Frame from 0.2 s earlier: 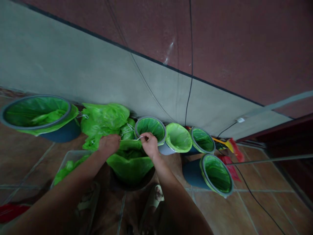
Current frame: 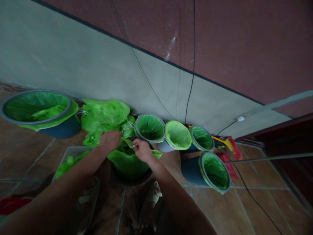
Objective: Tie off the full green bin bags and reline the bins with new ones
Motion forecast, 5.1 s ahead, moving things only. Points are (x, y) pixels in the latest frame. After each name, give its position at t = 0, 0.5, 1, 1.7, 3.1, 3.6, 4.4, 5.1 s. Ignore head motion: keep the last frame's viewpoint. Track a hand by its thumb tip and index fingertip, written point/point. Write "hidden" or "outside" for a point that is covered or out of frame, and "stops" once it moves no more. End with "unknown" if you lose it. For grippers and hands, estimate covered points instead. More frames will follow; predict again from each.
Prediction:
full green drawstring bin bag: (130, 162) (130, 161) (130, 161) (130, 159) (138, 160) (137, 162) (133, 161) (132, 161)
left hand: (120, 137)/(120, 136) (122, 155)/(125, 153) (121, 153)/(125, 155) (118, 149)/(122, 150) (143, 143)/(144, 149) (139, 146)/(140, 146) (140, 140)/(139, 148) (134, 144)/(138, 144)
right hand: (135, 147)/(132, 144) (134, 151)/(131, 145) (133, 156)/(128, 149) (133, 153)/(129, 145) (161, 122)/(160, 118) (144, 131)/(140, 130) (142, 137)/(140, 137) (139, 145)/(134, 146)

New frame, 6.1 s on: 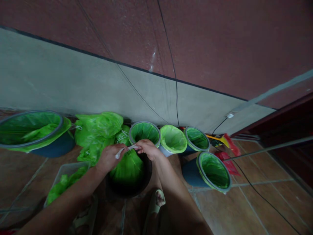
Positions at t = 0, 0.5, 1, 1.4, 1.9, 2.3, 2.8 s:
right hand: (134, 143)/(135, 146) (130, 150)/(129, 146) (142, 146)/(143, 152) (141, 143)/(142, 151) (130, 138)/(130, 146) (130, 149)/(131, 153) (133, 149)/(132, 154)

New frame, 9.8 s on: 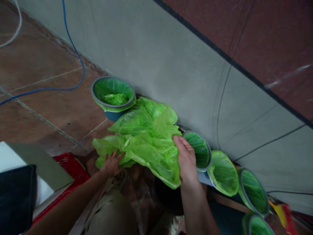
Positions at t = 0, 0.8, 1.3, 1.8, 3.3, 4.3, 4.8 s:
empty green bin bag: (153, 154) (188, 177) (200, 177) (210, 185) (189, 186) (197, 200) (190, 198)
right hand: (175, 137)/(173, 139) (210, 161)/(206, 161) (226, 165)/(214, 166) (247, 192)/(236, 182) (193, 183)/(192, 174) (222, 186)/(216, 183) (217, 187)/(211, 185)

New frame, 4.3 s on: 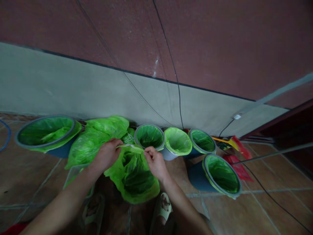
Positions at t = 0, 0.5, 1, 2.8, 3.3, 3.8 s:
empty green bin bag: (133, 174) (136, 176) (138, 173) (135, 160) (138, 137) (132, 168)
left hand: (121, 147)/(123, 147) (114, 148)/(116, 148) (108, 141)/(108, 140) (109, 148)/(113, 145) (76, 120)/(87, 114) (59, 166)/(80, 148)
right hand: (145, 153)/(144, 154) (151, 156)/(150, 157) (163, 161)/(162, 161) (180, 140)/(178, 136) (212, 128)/(204, 120) (201, 190)/(190, 184)

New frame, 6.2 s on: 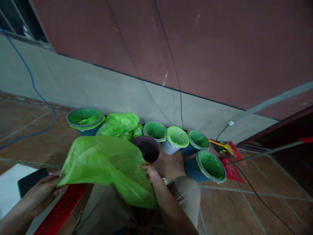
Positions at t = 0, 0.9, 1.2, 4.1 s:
empty green bin bag: (110, 166) (146, 127) (144, 134) (147, 154)
right hand: (140, 166)/(140, 162) (183, 140)/(181, 127) (189, 138)/(186, 137) (159, 149)/(156, 148)

